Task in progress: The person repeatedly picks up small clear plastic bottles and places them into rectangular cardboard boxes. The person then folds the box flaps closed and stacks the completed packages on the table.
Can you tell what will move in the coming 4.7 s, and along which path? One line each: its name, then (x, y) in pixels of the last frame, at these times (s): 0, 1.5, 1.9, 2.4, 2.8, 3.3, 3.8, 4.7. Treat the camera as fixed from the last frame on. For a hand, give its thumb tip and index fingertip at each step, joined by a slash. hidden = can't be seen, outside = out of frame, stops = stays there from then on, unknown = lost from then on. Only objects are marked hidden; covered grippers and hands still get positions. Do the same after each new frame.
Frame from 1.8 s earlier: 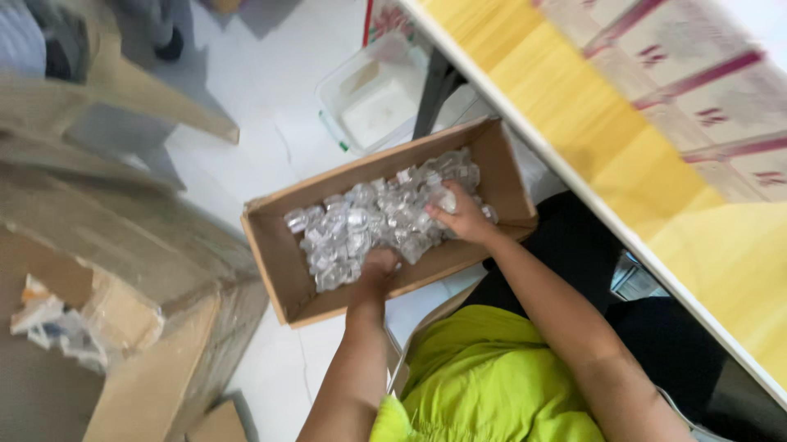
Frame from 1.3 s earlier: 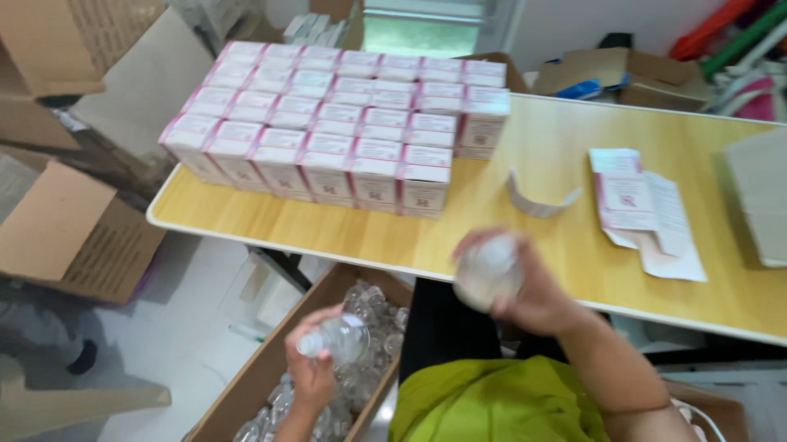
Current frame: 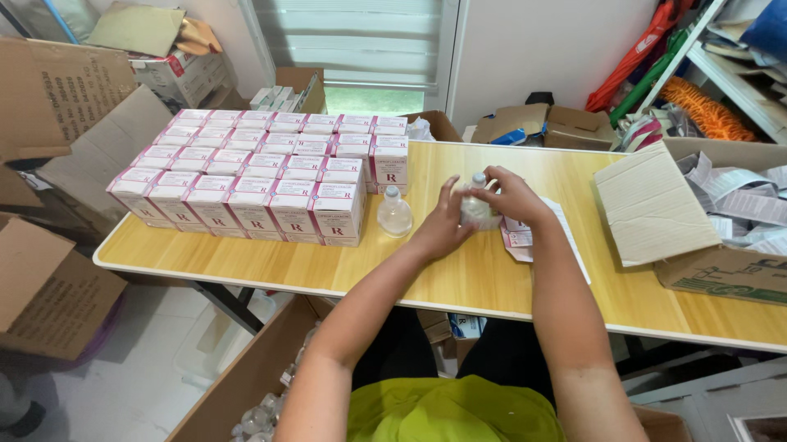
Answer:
clear plastic bottle: (477, 204) (591, 152) (635, 152) (547, 196) (544, 210) (528, 203) stops
white and pink Rx carton: (531, 233) (546, 225) (542, 211) (488, 159) (469, 164) (496, 172) (517, 163) (501, 171)
curled paper leaflet: (477, 219) (570, 149) (598, 152) (535, 211) (529, 222) (521, 226) stops
left hand: (474, 226)/(465, 190) (501, 210)/(525, 189) (518, 206)/(526, 193) (464, 168)/(447, 149) (455, 160)/(450, 157) (518, 209)/(465, 141) (519, 207)/(484, 147) (508, 196)/(491, 155)
right hand: (472, 192)/(481, 184) (561, 162)/(590, 137) (592, 158)/(623, 137) (529, 217)/(551, 178) (541, 230)/(542, 172) (532, 175)/(510, 153) (522, 175)/(537, 143) (513, 181)/(512, 159)

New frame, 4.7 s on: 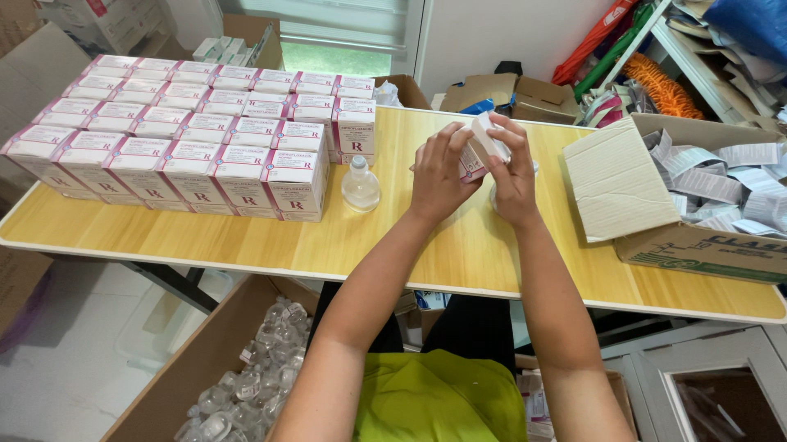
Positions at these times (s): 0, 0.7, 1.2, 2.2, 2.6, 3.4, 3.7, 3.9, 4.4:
clear plastic bottle: (497, 194) (497, 194) (497, 194) (497, 194) (497, 194) (497, 194) (520, 184) (516, 177) (564, 171)
white and pink Rx carton: (480, 147) (458, 145) (453, 177) (483, 156) (479, 169) (452, 146) (458, 150) (463, 153) (480, 158)
curled paper leaflet: (494, 200) (494, 200) (494, 200) (494, 200) (494, 200) (494, 200) (501, 197) (495, 189) (521, 174)
left hand: (482, 174)/(469, 129) (466, 146)/(427, 113) (431, 134)/(467, 150) (483, 199)/(471, 129) (469, 205)/(473, 138) (442, 154)/(434, 120) (451, 157)/(440, 123) (456, 159)/(442, 123) (473, 187)/(465, 135)
right hand: (491, 158)/(490, 134) (470, 171)/(490, 123) (458, 204)/(468, 144) (519, 152)/(490, 137) (481, 187)/(492, 137) (515, 210)/(539, 133) (510, 212)/(511, 157) (494, 197)/(511, 165) (506, 181)/(535, 135)

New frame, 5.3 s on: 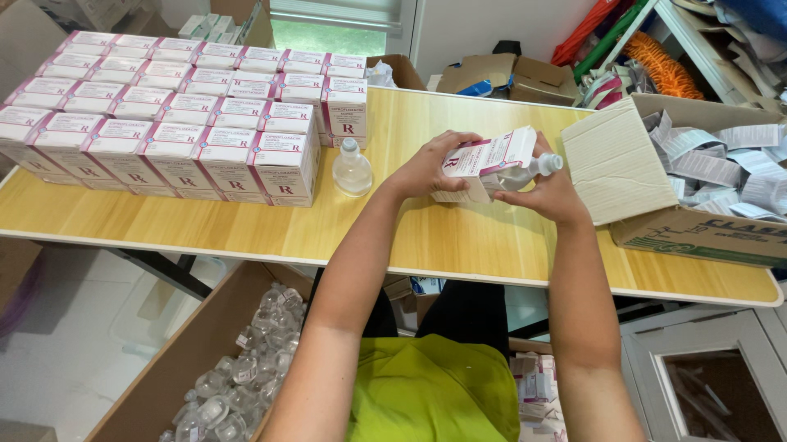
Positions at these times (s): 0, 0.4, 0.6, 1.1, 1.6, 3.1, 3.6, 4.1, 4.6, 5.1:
clear plastic bottle: (521, 172) (518, 173) (517, 175) (518, 175) (523, 180) hidden (495, 167) (483, 156) (484, 162) (473, 157)
white and pink Rx carton: (483, 165) (486, 159) (486, 159) (487, 160) (487, 163) (503, 177) (479, 168) (477, 160) (480, 155) (472, 154)
left hand: (469, 193)/(479, 140) (463, 190)/(476, 135) (464, 188)/(474, 132) (464, 189)/(471, 136) (463, 187)/(470, 136) (477, 203)/(486, 145) (467, 182)/(481, 143) (460, 171)/(458, 124) (465, 182)/(471, 136) (453, 177)/(468, 130)
right hand: (493, 196)/(505, 145) (493, 193)/(510, 142) (491, 189)/(508, 143) (494, 195)/(505, 143) (491, 199)/(503, 151) (481, 195)/(489, 146) (483, 180)/(487, 154) (511, 146)/(516, 121) (505, 163)/(517, 139) (503, 164)/(502, 160)

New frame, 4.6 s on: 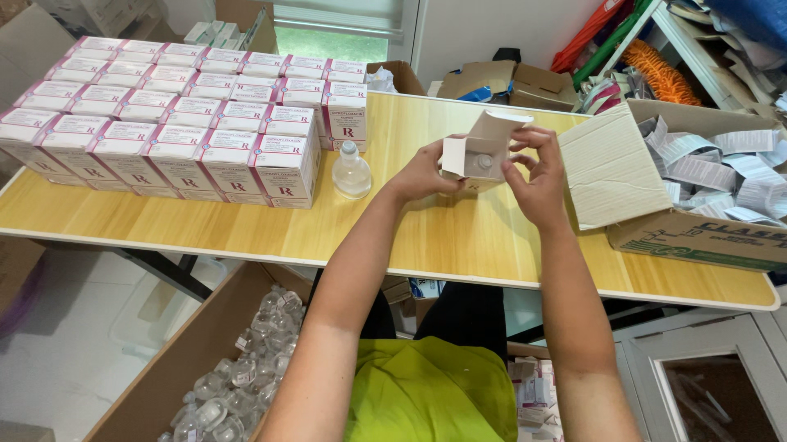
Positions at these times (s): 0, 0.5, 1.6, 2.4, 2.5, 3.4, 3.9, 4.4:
white and pink Rx carton: (478, 157) (471, 156) (493, 165) (479, 156) (485, 158) (489, 168) (490, 166) (486, 159)
left hand: (463, 184)/(470, 139) (452, 179)/(467, 133) (469, 189)/(486, 145) (465, 165)/(483, 145) (466, 169)/(484, 150) (477, 173)/(481, 141) (478, 173)/(484, 143) (459, 168)/(466, 138)
right hand: (503, 165)/(515, 141) (502, 166)/(500, 162) (491, 179)/(479, 163) (523, 141)/(542, 110) (536, 136)/(545, 106) (508, 158)/(505, 151) (509, 156)/(511, 150) (488, 178)/(498, 150)

